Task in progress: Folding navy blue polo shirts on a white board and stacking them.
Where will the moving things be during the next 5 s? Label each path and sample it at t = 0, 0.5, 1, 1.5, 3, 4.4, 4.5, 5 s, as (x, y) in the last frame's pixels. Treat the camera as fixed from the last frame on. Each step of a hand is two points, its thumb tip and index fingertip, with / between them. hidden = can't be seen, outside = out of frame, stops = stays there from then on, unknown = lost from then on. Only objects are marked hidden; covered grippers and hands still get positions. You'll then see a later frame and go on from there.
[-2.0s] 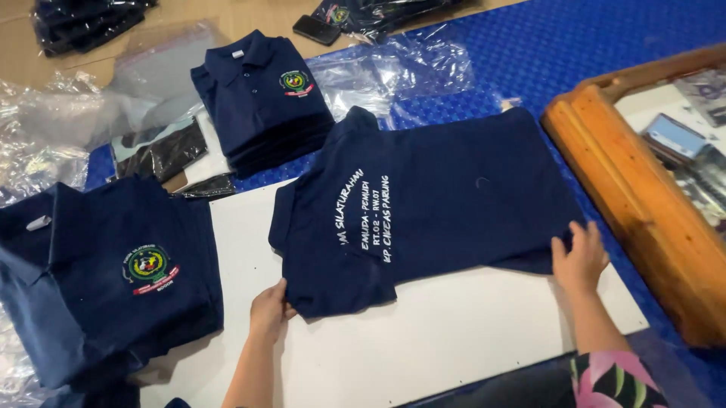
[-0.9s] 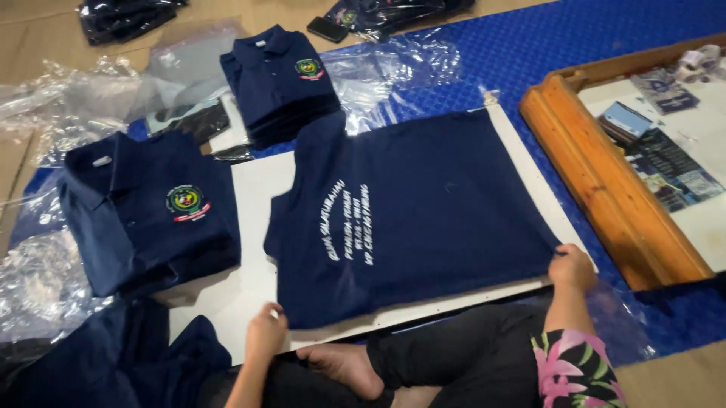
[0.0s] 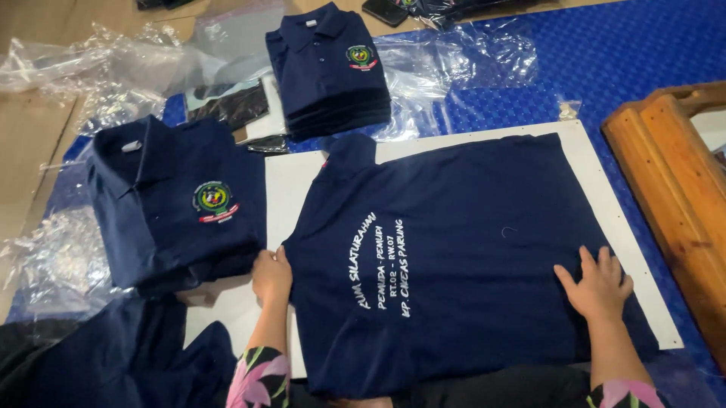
navy polo shirt with white back lettering: (456, 263) (456, 259) (440, 246) (444, 237) (441, 246) (432, 220) (432, 226) (441, 249)
left hand: (279, 248)/(275, 259) (313, 189)/(308, 196) (291, 182)/(289, 192) (330, 232)/(319, 213) (287, 364)/(309, 348) (277, 256)/(277, 259) (275, 261)/(275, 263) (293, 307)/(290, 306)
right hand: (558, 265)/(583, 249) (514, 183)/(528, 168) (498, 171)/(507, 154) (501, 197)/(514, 178) (612, 321)/(622, 295) (624, 227)/(617, 241) (604, 236)/(622, 260) (610, 273)/(629, 267)

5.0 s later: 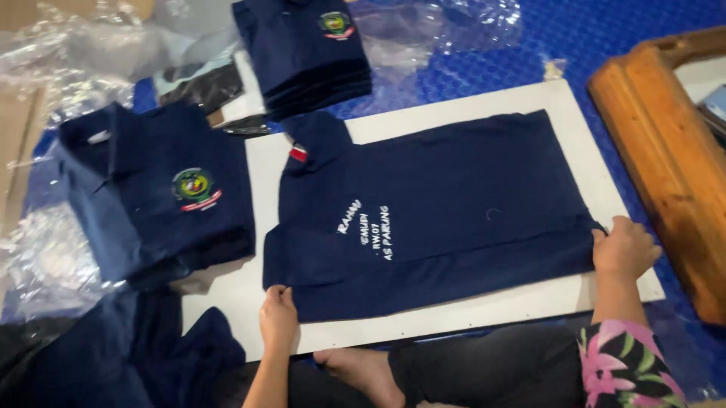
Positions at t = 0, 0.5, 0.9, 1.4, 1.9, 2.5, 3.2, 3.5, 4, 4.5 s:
navy polo shirt with white back lettering: (431, 222) (426, 218) (414, 220) (420, 218) (422, 218) (420, 218) (417, 219) stops
left hand: (288, 291)/(285, 290) (292, 271)/(328, 272) (284, 266)/(319, 270) (289, 273)/(297, 274) (297, 270)/(300, 271) (294, 273)/(298, 273) (294, 269)/(278, 254) (331, 278)/(320, 254) (334, 282)/(317, 257) (320, 279)/(310, 259)
right hand: (597, 233)/(615, 227) (329, 256)/(336, 244) (332, 316)/(320, 277) (362, 293)/(379, 306) (368, 281)/(378, 285) (364, 264)/(376, 256) (374, 270)/(380, 262) (351, 295)/(349, 282) (366, 288)/(363, 287) (360, 302)/(365, 275)

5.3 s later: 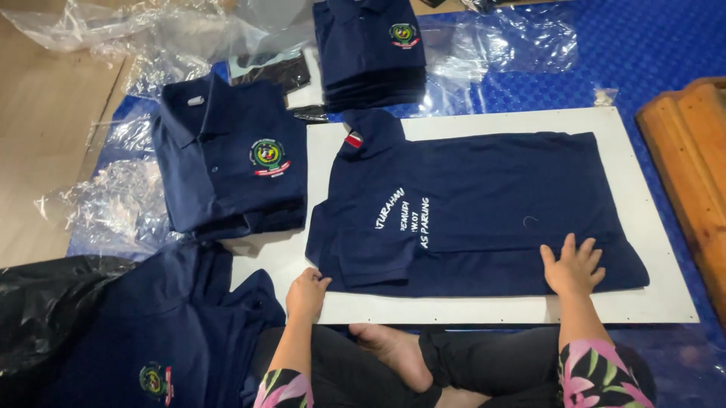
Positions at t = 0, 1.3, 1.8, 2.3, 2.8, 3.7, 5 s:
navy polo shirt with white back lettering: (467, 215) (451, 238) (459, 236) (460, 261) (464, 258) (481, 252) (473, 262)
left hand: (328, 279)/(320, 277) (343, 176)/(321, 163) (330, 161)/(329, 163) (323, 239)/(321, 240) (346, 230)/(334, 224) (330, 191)/(320, 208) (339, 277)/(340, 280)
right hand: (545, 245)/(573, 236) (567, 156)/(552, 149) (595, 171)/(587, 161) (603, 228)/(591, 223) (590, 221)/(584, 216) (428, 209)/(428, 204) (368, 301)/(373, 297)

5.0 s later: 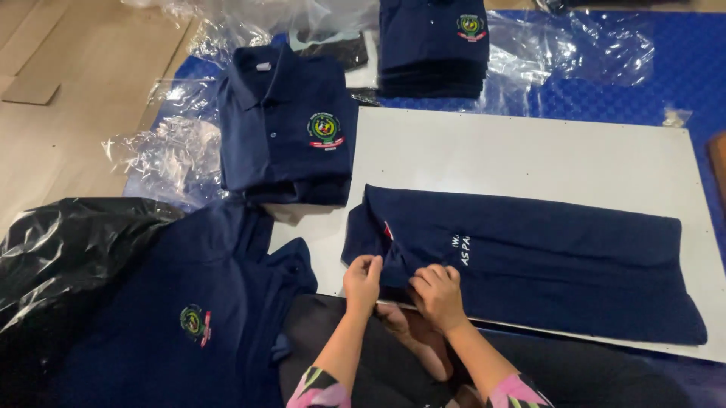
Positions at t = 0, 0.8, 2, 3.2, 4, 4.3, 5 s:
navy polo shirt with white back lettering: (522, 263) (507, 256) (497, 256) (503, 265) (505, 263) (505, 259) (502, 257)
left hand: (378, 258)/(378, 261) (387, 234)/(388, 234) (374, 231)/(367, 229) (373, 270)/(354, 258) (387, 286)/(381, 248) (381, 250)/(384, 250) (368, 232)/(364, 232)
right hand: (406, 285)/(411, 283) (395, 223)/(402, 222) (425, 262)/(436, 257) (420, 287)/(422, 277) (433, 297)/(424, 278) (418, 283)/(421, 281) (426, 230)/(436, 223)

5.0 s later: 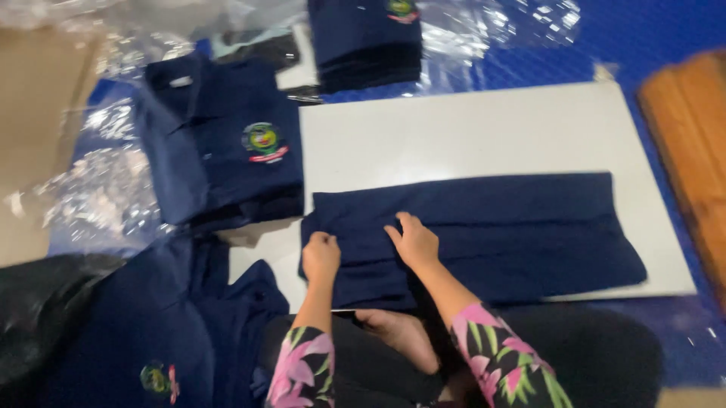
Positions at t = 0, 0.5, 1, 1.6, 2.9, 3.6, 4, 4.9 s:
navy polo shirt with white back lettering: (467, 240) (455, 253) (457, 242) (456, 238) (451, 240) (459, 242) (457, 244) (449, 241)
left hand: (332, 239)/(327, 239) (374, 252)/(352, 225) (376, 251)/(353, 225) (371, 253)/(351, 228) (372, 251)/(349, 227) (376, 252)/(353, 227) (377, 254)/(354, 228) (540, 206)/(524, 205)
right hand: (389, 228)/(398, 218) (589, 234)/(585, 225) (593, 204)/(603, 204) (605, 183)/(609, 188) (606, 243)/(616, 236) (627, 230)/(628, 241) (624, 234)/(632, 247) (568, 272)/(558, 241)

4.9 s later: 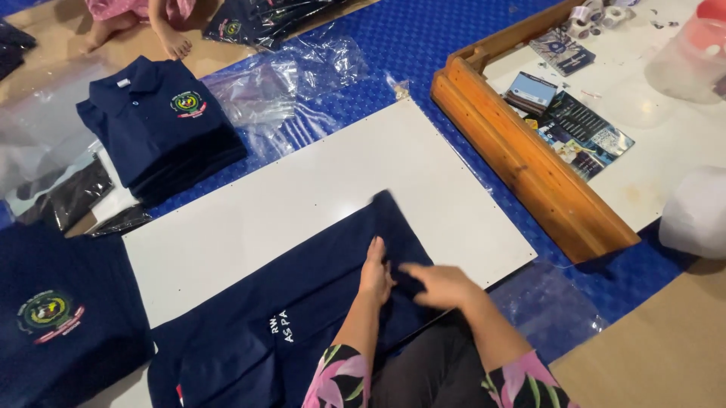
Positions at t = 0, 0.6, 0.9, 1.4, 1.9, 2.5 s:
navy polo shirt with white back lettering: (306, 315) (302, 316) (303, 316) (288, 326) (322, 287) (290, 304)
left hand: (379, 239)/(375, 239) (386, 262)/(366, 246) (424, 320)/(404, 271) (403, 255)/(378, 242) (383, 220)/(381, 207) (245, 347)/(238, 340)
right hand: (416, 298)/(403, 269) (378, 250)/(379, 223) (410, 247)/(419, 225) (393, 312)/(397, 291) (350, 357)/(343, 328) (346, 351)/(344, 326)

